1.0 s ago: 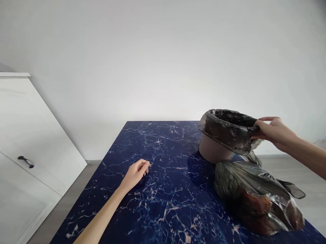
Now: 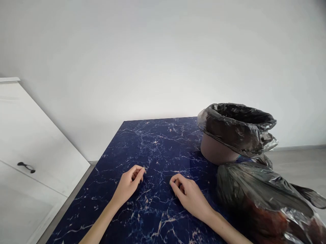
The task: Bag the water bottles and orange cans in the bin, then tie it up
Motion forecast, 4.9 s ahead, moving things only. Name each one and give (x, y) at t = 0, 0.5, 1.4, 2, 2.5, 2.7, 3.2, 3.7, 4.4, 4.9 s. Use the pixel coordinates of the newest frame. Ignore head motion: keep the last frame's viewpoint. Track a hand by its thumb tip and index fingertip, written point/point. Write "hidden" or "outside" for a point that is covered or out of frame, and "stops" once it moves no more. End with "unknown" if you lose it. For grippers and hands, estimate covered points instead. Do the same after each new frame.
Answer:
left hand: (145, 169)/(145, 176) (151, 174)/(149, 179) (151, 175)/(150, 179) (151, 175)/(150, 179) (150, 176)/(149, 180) (147, 177)/(148, 181) stops
right hand: (171, 182)/(171, 188) (176, 173)/(174, 177) (180, 188)/(188, 193) (180, 187)/(187, 189) (167, 173)/(167, 179) (159, 164)/(162, 173) (165, 166)/(169, 172) (166, 173)/(167, 177) (169, 182)/(164, 191) (171, 187)/(170, 195)

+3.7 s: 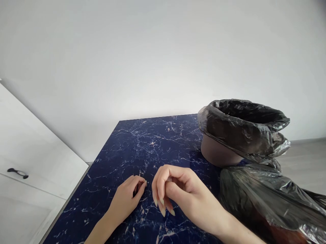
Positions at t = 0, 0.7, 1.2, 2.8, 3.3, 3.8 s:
filled black trash bag: (271, 207) (271, 207) (271, 207) (278, 217) (223, 214) (172, 211)
left hand: (144, 184)/(145, 188) (144, 184)/(146, 187) (144, 185)/(145, 187) (147, 184)/(146, 188) (147, 185)/(146, 188) (128, 180)/(133, 204)
right hand: (162, 191)/(162, 201) (165, 203)/(159, 220) (168, 210)/(166, 225) (320, 201)/(294, 180) unknown

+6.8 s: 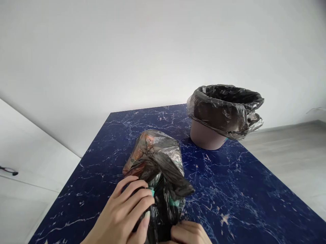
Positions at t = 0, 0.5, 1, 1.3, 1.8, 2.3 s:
filled black trash bag: (157, 182) (151, 186) (142, 189) stops
left hand: (143, 209)/(156, 205) (119, 198)/(126, 185) (113, 211)/(123, 203) (130, 226)/(145, 216) unknown

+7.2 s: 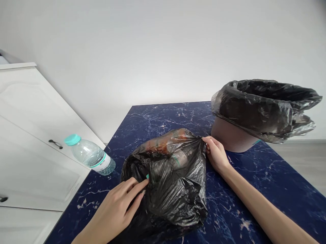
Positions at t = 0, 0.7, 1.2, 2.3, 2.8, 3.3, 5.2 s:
filled black trash bag: (166, 183) (166, 182) (165, 182) (178, 180) hidden hidden (178, 183)
clear water bottle with teal cap: (168, 167) (167, 167) (167, 169) hidden hidden (113, 157) (112, 138)
left hand: (140, 193)/(149, 182) (152, 179)/(150, 177) (152, 184)/(149, 184) unknown
right hand: (201, 138)/(205, 145) (201, 137)/(204, 144) (194, 141)/(199, 138) (210, 138)/(211, 137) unknown

